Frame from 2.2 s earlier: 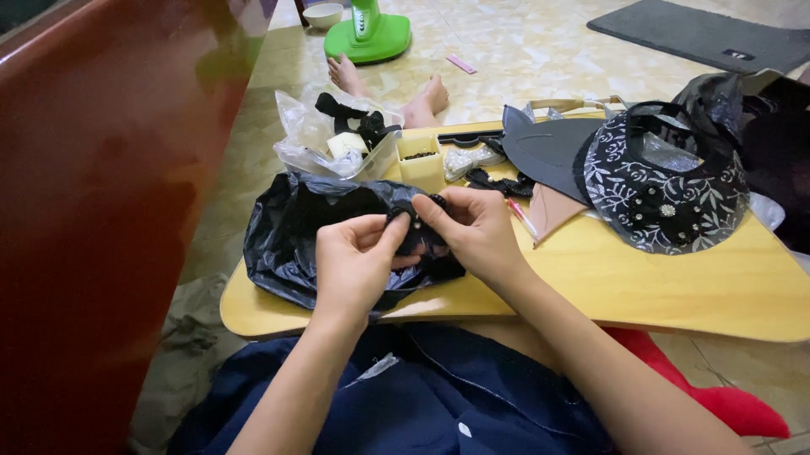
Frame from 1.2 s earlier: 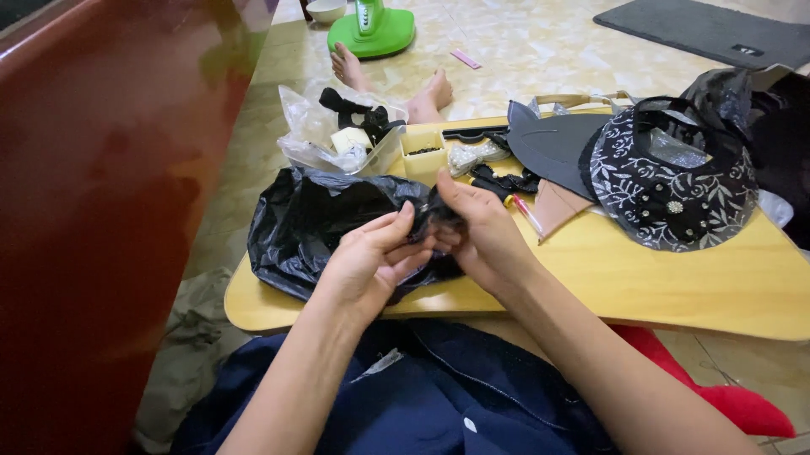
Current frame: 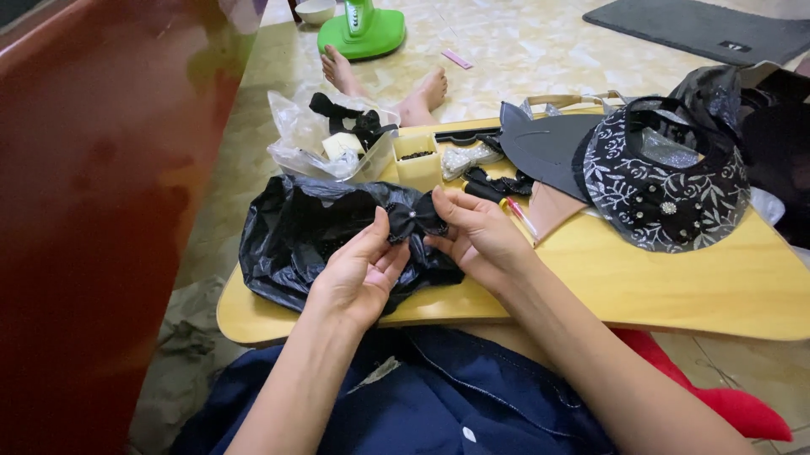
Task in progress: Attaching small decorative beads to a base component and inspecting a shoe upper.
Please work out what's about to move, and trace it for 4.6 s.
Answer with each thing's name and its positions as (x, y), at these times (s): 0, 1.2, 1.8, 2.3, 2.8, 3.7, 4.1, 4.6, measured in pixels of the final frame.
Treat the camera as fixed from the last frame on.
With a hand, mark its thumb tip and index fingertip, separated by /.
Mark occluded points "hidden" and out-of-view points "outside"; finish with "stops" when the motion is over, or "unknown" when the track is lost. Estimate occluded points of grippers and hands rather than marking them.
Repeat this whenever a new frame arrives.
black beaded fabric bow: (414, 219) (419, 219) (408, 217) (415, 221) (418, 224) (418, 215) (447, 186) (444, 177)
left hand: (382, 208)/(393, 220) (387, 210)/(386, 212) (382, 205)/(385, 213) (394, 218)/(387, 212) (397, 224)/(391, 218) (397, 215)/(388, 212) (370, 205)/(374, 210) (388, 213)/(386, 212)
right hand: (435, 190)/(428, 200) (441, 181)/(428, 194) (424, 205)/(423, 202) (430, 207)/(430, 204) (433, 212)/(430, 206) (422, 215)/(423, 196) (448, 185)/(459, 173) (449, 183)/(463, 158)

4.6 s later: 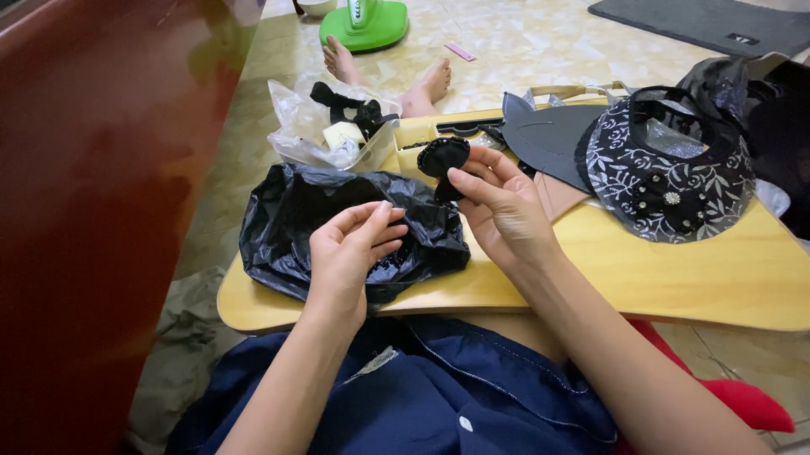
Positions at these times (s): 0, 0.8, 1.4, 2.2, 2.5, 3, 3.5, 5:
black beaded fabric bow: (445, 168) (410, 205) (409, 204) (407, 204) (408, 204) (417, 204) (416, 205) (400, 184)
left hand: (389, 205)/(387, 205) (399, 195)/(397, 186) (395, 193)/(398, 189) (400, 199)/(398, 190) (396, 196)/(396, 190) (395, 189)/(403, 178) (399, 194)/(401, 184) (395, 197)/(392, 199)
right hand: (451, 174)/(466, 149) (416, 222)/(425, 180) (416, 222)/(424, 183) (415, 225)/(422, 185) (415, 223)/(423, 184) (430, 209)/(431, 176) (424, 213)/(429, 181) (480, 156)/(429, 170)

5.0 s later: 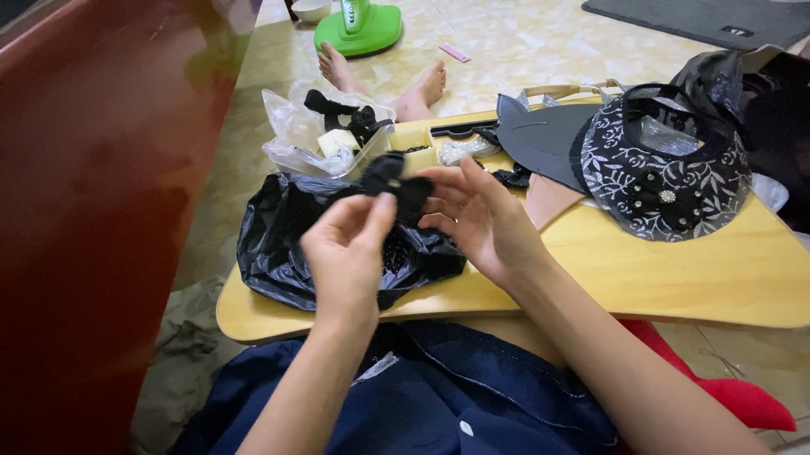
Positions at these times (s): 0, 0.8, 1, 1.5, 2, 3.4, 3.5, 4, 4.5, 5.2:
black beaded fabric bow: (394, 186) (321, 174) (328, 179) (387, 199) (401, 208) (783, 148) (784, 152) (774, 155) (788, 151) (779, 153)
yellow wooden lap table: (514, 227) (514, 227) (514, 227) (514, 227) (514, 227) (516, 222) (518, 223) (513, 216) (518, 209) (523, 206)
left hand: (390, 199)/(386, 201) (307, 185)/(308, 193) (313, 189)/(312, 199) (371, 204)/(370, 209) (387, 209)/(383, 211) (281, 193)/(259, 236) (280, 191)/(261, 228) (287, 212)/(252, 238) (283, 215)/(274, 239) (309, 223)/(280, 241)
right hand: (473, 156)/(423, 171) (468, 152)/(425, 186) (470, 149)/(426, 185) (416, 202)/(402, 208) (412, 209)/(402, 210) (754, 143)/(771, 162) (750, 156)/(772, 171) (749, 156)/(778, 169) (767, 149)/(797, 164) (753, 151)/(773, 167)

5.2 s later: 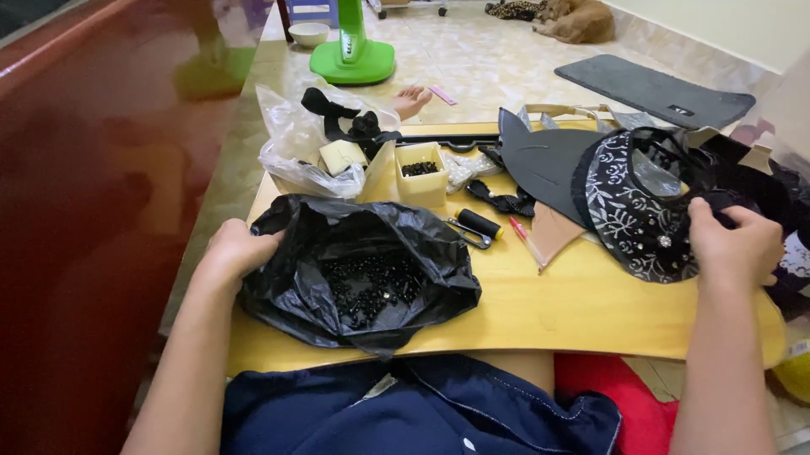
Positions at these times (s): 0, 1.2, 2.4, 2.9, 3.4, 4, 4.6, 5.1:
black beaded fabric bow: (720, 206) (445, 208) (438, 237) (423, 241) (428, 244) (434, 253) (431, 250) (428, 249)
left hand: (290, 236)/(254, 252) (407, 216)/(399, 203) (419, 243)/(413, 230) (425, 250)/(418, 227) (425, 256)/(415, 222) (431, 268)/(424, 231) (426, 265)/(418, 231) (423, 262)/(413, 229)
right hand: (700, 203)/(715, 218) (426, 218)/(427, 212) (438, 228)/(443, 232) (454, 226)/(440, 242) (444, 238)/(441, 240) (450, 243)/(448, 245) (449, 231)/(444, 239) (449, 222)/(452, 247)

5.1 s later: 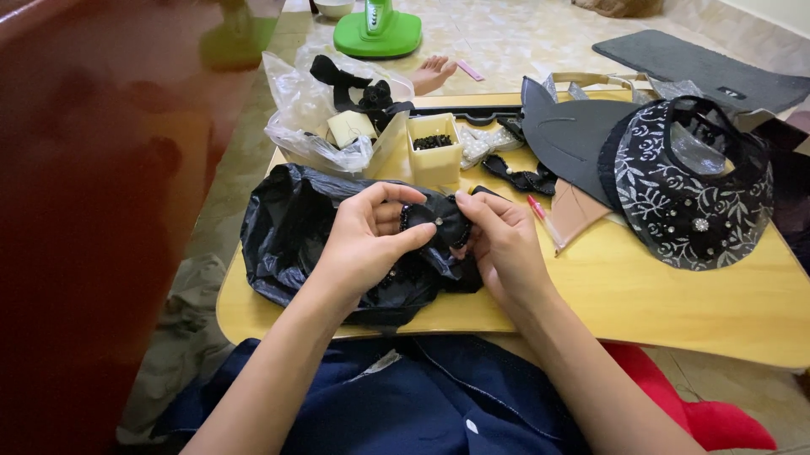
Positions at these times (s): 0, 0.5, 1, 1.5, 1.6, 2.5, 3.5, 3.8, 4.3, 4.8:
black beaded fabric bow: (438, 221) (423, 203) (432, 212) (429, 212) (430, 212) (430, 213) (456, 186) (476, 172) (501, 182) (510, 187)
left hand: (432, 234)/(424, 200) (421, 213)/(409, 188) (426, 223)/(413, 194) (424, 225)/(410, 197) (426, 225)/(412, 197) (427, 228)/(414, 197) (427, 219)/(421, 207) (424, 213)/(420, 206) (424, 212)/(422, 206) (422, 196)/(416, 189)
right hand: (461, 194)/(463, 220) (479, 188)/(454, 197) (453, 208)/(455, 217) (456, 202)/(456, 212) (462, 192)/(455, 211) (457, 197)/(444, 211) (462, 194)/(466, 180) (478, 186)/(481, 161) (588, 169)/(510, 142) (595, 169)/(519, 136)

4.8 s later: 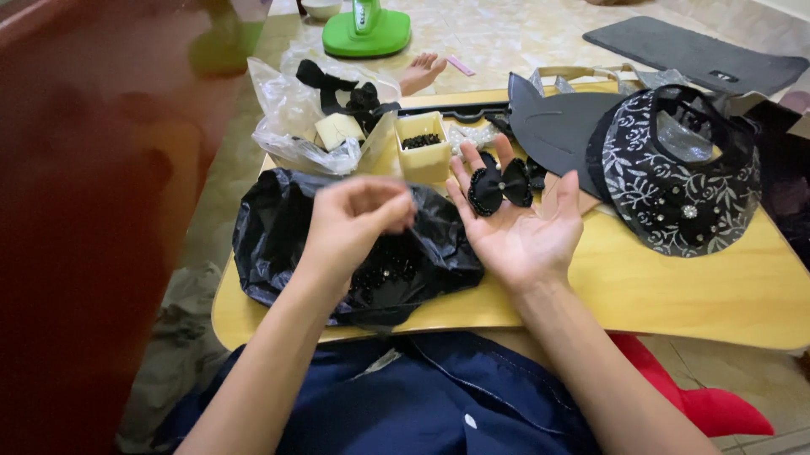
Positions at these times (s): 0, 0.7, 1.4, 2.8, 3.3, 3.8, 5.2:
black beaded fabric bow: (500, 186) (499, 187) (498, 187) (496, 190) (494, 193) (476, 204) (445, 196)
left hand: (411, 199)/(405, 192) (507, 245)/(508, 211) (493, 250)/(507, 209) (493, 253)/(490, 221) (463, 217)/(456, 209) (472, 221)/(472, 211) (436, 207)/(430, 204)
right hand: (583, 166)/(506, 134) (578, 170)/(507, 137) (586, 161)/(492, 137) (579, 167)/(502, 137) (514, 171)/(500, 132) (495, 186)/(470, 136) (465, 190)/(462, 199)

